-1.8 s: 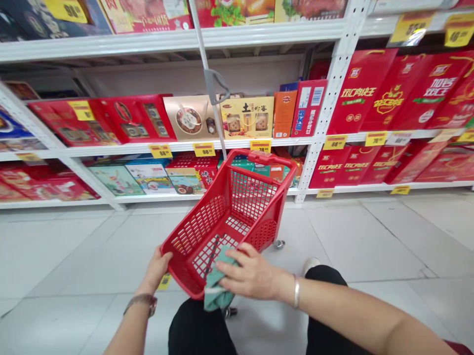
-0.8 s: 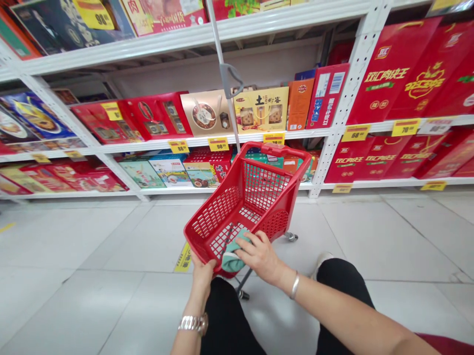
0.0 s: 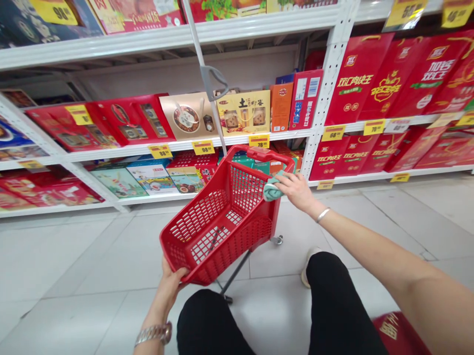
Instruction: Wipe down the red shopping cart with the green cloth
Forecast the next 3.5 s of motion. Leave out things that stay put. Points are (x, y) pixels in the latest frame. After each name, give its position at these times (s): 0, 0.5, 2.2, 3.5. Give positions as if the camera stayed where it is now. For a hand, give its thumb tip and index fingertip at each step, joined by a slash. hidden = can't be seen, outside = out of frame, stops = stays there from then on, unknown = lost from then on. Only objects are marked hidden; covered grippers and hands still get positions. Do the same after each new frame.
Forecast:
red shopping cart: (224, 217) (226, 214) (224, 223) (214, 224)
green cloth: (275, 187) (241, 224) (231, 238) (244, 224)
left hand: (189, 270)/(173, 248) (185, 268)/(173, 245) (180, 262)/(175, 239) (175, 251)/(153, 252)
right hand: (279, 186)/(272, 185) (247, 226)/(242, 227) (230, 238)/(233, 240) (244, 223)/(245, 224)

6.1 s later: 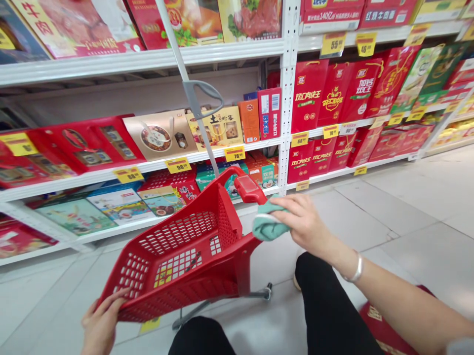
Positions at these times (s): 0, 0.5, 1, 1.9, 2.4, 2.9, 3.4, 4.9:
red shopping cart: hidden (190, 252) (183, 257) (195, 242) (202, 247) (200, 250) stops
green cloth: (270, 221) (247, 255) (252, 248) (206, 314) (253, 224) (238, 260) (242, 249) (254, 234)
right hand: (283, 215)/(266, 217) (264, 244)/(245, 249) (262, 234)/(246, 242) (213, 294)/(206, 302) (265, 215)/(251, 217) (251, 243)/(237, 250) (253, 237)/(240, 245) (264, 231)/(251, 234)

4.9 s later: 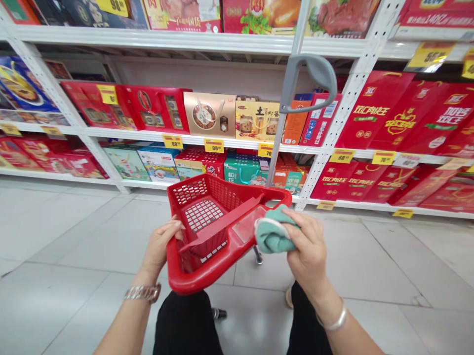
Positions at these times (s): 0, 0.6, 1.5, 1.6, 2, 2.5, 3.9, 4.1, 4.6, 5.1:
red shopping cart: (215, 225) (218, 215) (204, 222) (201, 221) (188, 216) (183, 215) (209, 218) (219, 218) (232, 220) (232, 222)
green cloth: (275, 231) (218, 263) (279, 210) (251, 230) (232, 226) (268, 205) (236, 271) (244, 260) (226, 250) (212, 259)
left hand: (183, 223)/(177, 241) (183, 272)/(196, 254) (144, 260)/(152, 251) unknown
right hand: (286, 232)/(272, 229) (227, 255)/(220, 257) (292, 213)/(275, 205) (266, 224)/(251, 221) (237, 222)/(231, 222) (277, 206)/(265, 199) (253, 261)/(236, 257) (253, 252)/(243, 248) (241, 248)/(229, 240) (209, 274)/(207, 256)

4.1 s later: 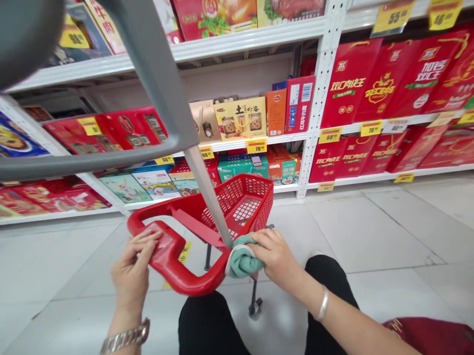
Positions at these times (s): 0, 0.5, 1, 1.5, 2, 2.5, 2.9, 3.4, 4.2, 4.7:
red shopping cart: (215, 223) (228, 222) (228, 223) (221, 229) (222, 226) (219, 229) (219, 234) (221, 231) (219, 235) (214, 237)
green cloth: (244, 257) (224, 252) (214, 262) (252, 225) (217, 235) (223, 241) (246, 228) (253, 221) (243, 219) (231, 235)
left hand: (153, 240)/(155, 248) (174, 246)/(176, 240) (169, 248)/(173, 245) (169, 246)/(167, 248) (165, 247)/(163, 247) (157, 252)/(156, 260) (150, 252)/(154, 251) (164, 252)/(157, 254) (158, 258)/(153, 262) (147, 262)/(147, 260)
right hand: (253, 248)/(241, 246) (239, 246)/(225, 242) (215, 277)/(208, 261) (259, 229)/(248, 229) (222, 247)/(211, 234) (225, 255)/(217, 248) (250, 235)/(243, 235) (260, 227)/(251, 223) (247, 233)/(235, 217) (238, 240)/(226, 235)

